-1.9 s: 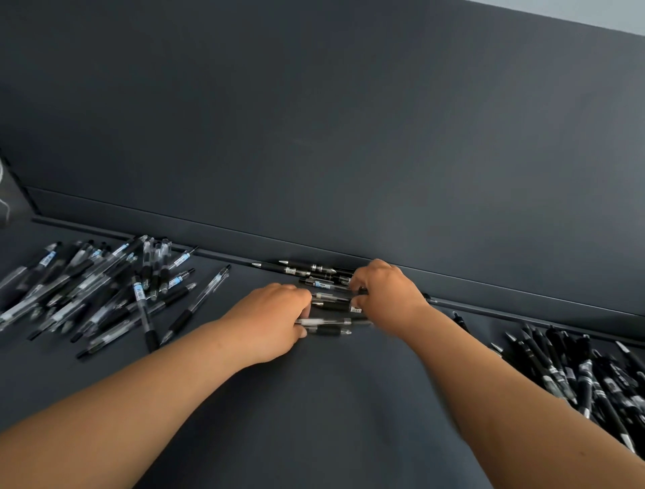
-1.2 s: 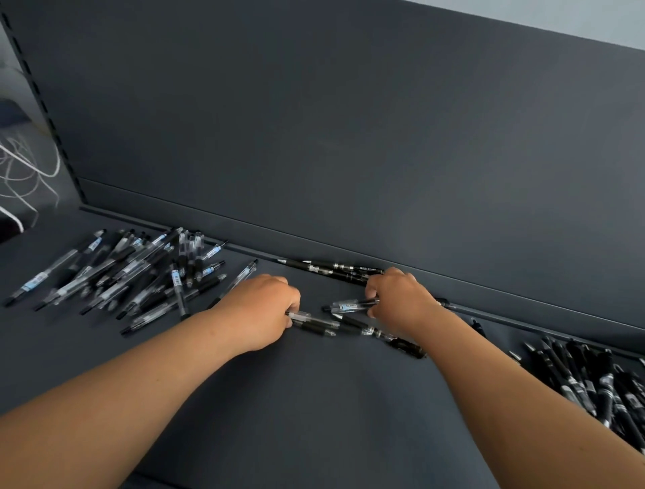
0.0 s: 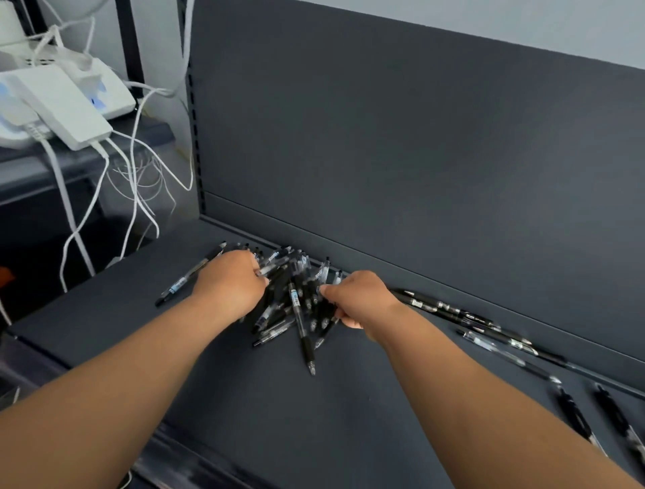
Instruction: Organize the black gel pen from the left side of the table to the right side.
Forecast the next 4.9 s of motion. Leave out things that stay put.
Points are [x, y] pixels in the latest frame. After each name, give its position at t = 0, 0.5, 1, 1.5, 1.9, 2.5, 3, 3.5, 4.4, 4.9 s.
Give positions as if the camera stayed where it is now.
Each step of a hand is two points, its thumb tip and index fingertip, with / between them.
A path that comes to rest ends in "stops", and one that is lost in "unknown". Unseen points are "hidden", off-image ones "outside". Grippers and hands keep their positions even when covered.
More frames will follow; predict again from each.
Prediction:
clear gel pen with black grip: hidden hidden hidden hidden hidden [471, 320] [475, 322] [472, 328] [449, 315] [296, 272]
clear gel pen with blue label: [504, 354] [504, 354] [504, 354] [504, 354] [504, 354] [504, 354] [504, 354] [504, 354] [522, 318] [365, 285]
left hand: [263, 272]/[254, 276] [291, 291]/[267, 252] [376, 315]/[360, 257] [458, 338]/[440, 286] [458, 324]/[449, 295] [438, 322]/[433, 304] [445, 329]/[438, 308] [458, 325]/[462, 303] [444, 323]/[442, 321] [285, 287]/[281, 287]
right hand: [320, 290]/[336, 297] [339, 300]/[344, 275] [411, 332]/[418, 293] [509, 354]/[507, 325] [502, 354]/[502, 324] [507, 347]/[505, 321] [503, 338]/[505, 327] [520, 344]/[512, 331] [531, 336]/[520, 334] [372, 300]/[366, 288]

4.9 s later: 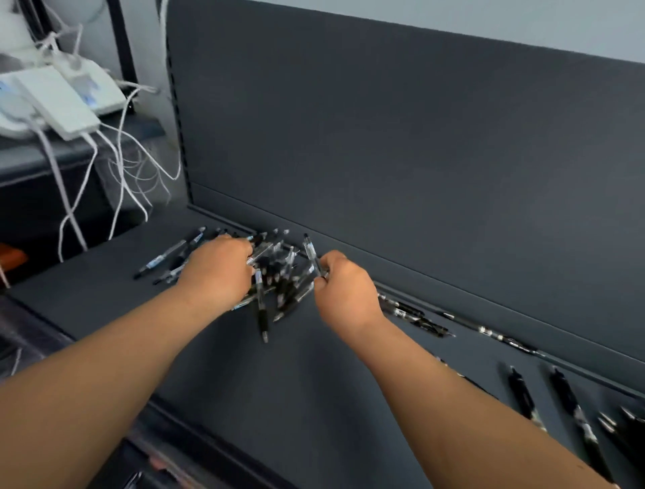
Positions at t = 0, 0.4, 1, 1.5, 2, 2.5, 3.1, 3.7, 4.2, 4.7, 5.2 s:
clear gel pen with blue label: [315, 260] [274, 252] hidden hidden hidden hidden hidden hidden hidden hidden hidden
black gel pen: [466, 378] [466, 378] [466, 378] [466, 378] [466, 378] [446, 362] [504, 368] hidden hidden hidden hidden
black gel pen: [494, 335] [494, 335] [494, 335] [472, 326] [436, 342] [442, 355] [493, 361] hidden hidden hidden hidden
pair of black gel pens: [411, 316] [411, 316] [411, 316] [405, 316] [393, 315] [403, 320] [423, 317] [551, 374] hidden hidden hidden
left hand: [246, 263]/[244, 263] [250, 261]/[236, 241] [337, 280]/[329, 239] [388, 305]/[388, 299] [375, 292]/[387, 295] [396, 303]/[399, 308] [421, 335]/[411, 325] [591, 406]/[552, 382] outside/[608, 387] outside outside
right hand: [325, 275]/[322, 265] [281, 271]/[289, 264] [386, 297]/[394, 274] [505, 345]/[488, 331] [453, 345]/[445, 335] [447, 364]/[446, 338] [511, 376]/[510, 373] outside outside outside outside

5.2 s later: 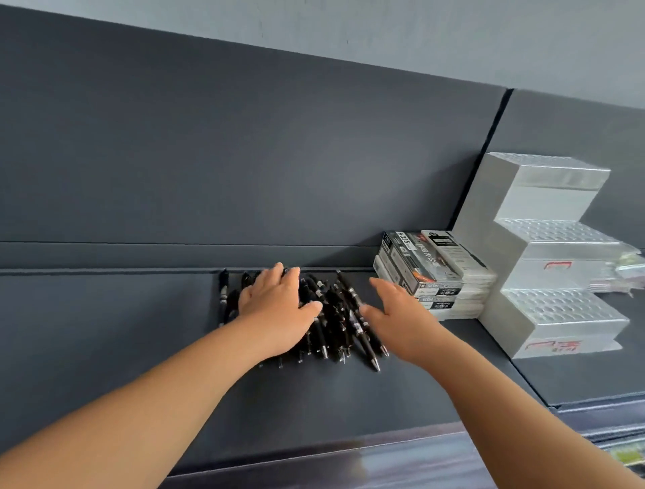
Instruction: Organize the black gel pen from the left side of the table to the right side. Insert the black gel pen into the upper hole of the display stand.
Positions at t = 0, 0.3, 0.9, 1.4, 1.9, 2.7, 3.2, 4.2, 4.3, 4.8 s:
black gel pen: hidden hidden hidden hidden hidden hidden hidden [626, 187] [628, 177] [608, 168]
black gel pen: hidden hidden hidden hidden hidden hidden hidden hidden [516, 220] [525, 231]
black gel pen: hidden hidden hidden hidden hidden [456, 206] [483, 197] [498, 202] [505, 193] [519, 207]
black gel pen: hidden hidden hidden hidden hidden [434, 237] [469, 222] [500, 221] [505, 221] [515, 239]
left hand: [316, 295]/[294, 259] [360, 304]/[334, 283] [351, 305]/[332, 300] [361, 315]/[336, 290] [359, 310]/[335, 303] [448, 239]/[453, 228] [492, 202]/[490, 196] [524, 202]/[517, 203] [528, 198]/[521, 196] [534, 211]/[528, 206]
right hand: [359, 303]/[369, 275] [382, 314]/[377, 296] [353, 310]/[359, 315] [359, 305]/[359, 287] [386, 293]/[381, 269] [454, 235]/[450, 207] [497, 229]/[491, 193] [588, 187]/[603, 174] [607, 165]/[625, 152] [590, 140]/[587, 129]

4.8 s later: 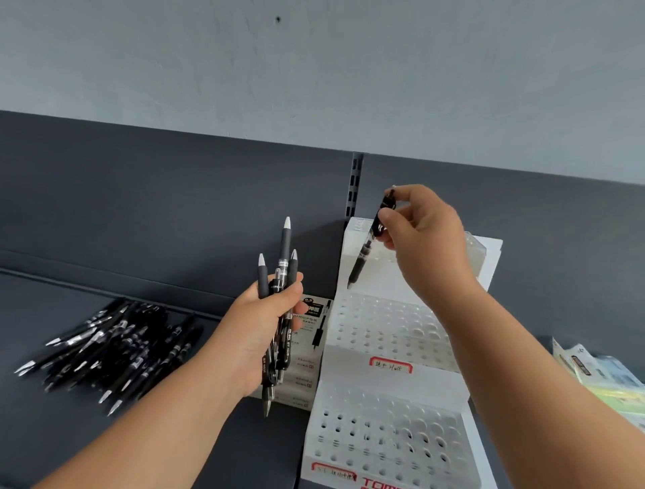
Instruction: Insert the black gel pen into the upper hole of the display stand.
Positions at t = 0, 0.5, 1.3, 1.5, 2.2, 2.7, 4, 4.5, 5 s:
black gel pen: [371, 239] [349, 268] [355, 261] stops
black gel pen: [289, 302] [300, 296] [354, 273] [363, 263] [388, 240] [373, 243] [369, 262] stops
black gel pen: [282, 272] [297, 262] [335, 263] [310, 247] [310, 238] [309, 251] [370, 264] [357, 260] [406, 240]
black gel pen: hidden hidden [310, 296] [285, 310] [290, 310] [288, 317] [308, 333] [294, 311] [306, 311]
black gel pen: [265, 308] [275, 295] [297, 291] [277, 278] [287, 269] [284, 281] [313, 295] [288, 266] [298, 266]
left hand: [304, 281]/[309, 274] [314, 276]/[319, 265] [346, 288]/[340, 290] [327, 272]/[321, 270] [321, 246]/[324, 261] [314, 263]/[321, 271] [348, 291]/[354, 296] [327, 248]/[319, 262] [319, 268]/[317, 266]
right hand: [386, 207]/[382, 194] [354, 244]/[361, 249] [376, 234]/[371, 237] [396, 246]/[400, 243] [386, 229]/[378, 226] [377, 232]/[376, 231] [387, 239]/[380, 242] [366, 261]/[364, 240] [409, 225]/[407, 221]

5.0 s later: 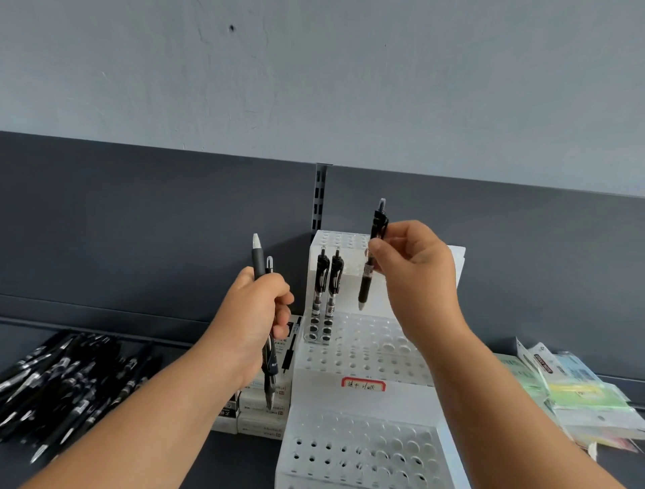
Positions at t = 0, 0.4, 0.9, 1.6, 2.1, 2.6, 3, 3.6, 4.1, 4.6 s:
black gel pen: [372, 255] [352, 263] [348, 284] stops
black gel pen: [270, 338] [277, 330] [291, 328] [381, 252] [363, 288] stops
black gel pen: [261, 287] [260, 301] [267, 298] [272, 308] [277, 317] [293, 287] [382, 263] [378, 289] stops
left hand: [284, 289]/[281, 287] [290, 277]/[299, 278] [306, 277]/[313, 267] [309, 268]/[311, 282] [292, 261]/[311, 290] [290, 244]/[304, 277] [328, 287]/[323, 298] [342, 356]/[345, 308] [325, 344]/[322, 292] [129, 315]/[122, 266]
right hand: [374, 238]/[372, 235] [353, 249]/[354, 250] [353, 275]/[358, 278] [386, 239]/[385, 234] [369, 285]/[365, 291] [332, 303]/[330, 310] [414, 240]/[417, 245] [381, 271]/[382, 278] [393, 259]/[394, 254] [154, 306]/[187, 254]

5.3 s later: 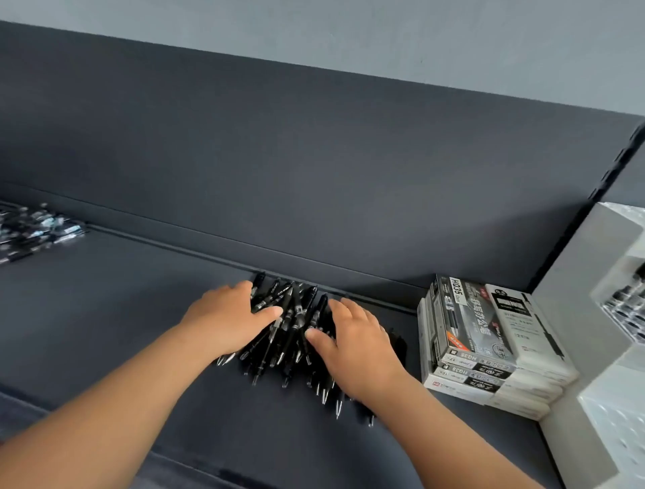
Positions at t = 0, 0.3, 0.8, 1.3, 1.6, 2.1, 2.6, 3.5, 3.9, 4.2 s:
bunch of black gel pens: hidden [253, 323] [259, 317] [251, 318] [253, 304] [335, 257] [522, 266] outside outside outside
black gel pen: hidden hidden hidden [312, 312] [325, 300] [396, 258] [592, 281] outside outside outside
black gel pen: hidden hidden hidden hidden [321, 300] [388, 268] [580, 291] outside outside outside
left hand: [280, 303]/[251, 281] [290, 313]/[256, 286] [289, 314]/[263, 306] [290, 313]/[268, 303] [270, 297]/[268, 292] [361, 249]/[349, 246] [554, 262]/[535, 252] outside outside outside
right hand: [308, 326]/[330, 295] [289, 327]/[319, 307] [299, 328]/[315, 314] [314, 327]/[311, 308] [330, 315]/[315, 298] [396, 282]/[380, 259] [589, 310]/[577, 291] outside outside outside

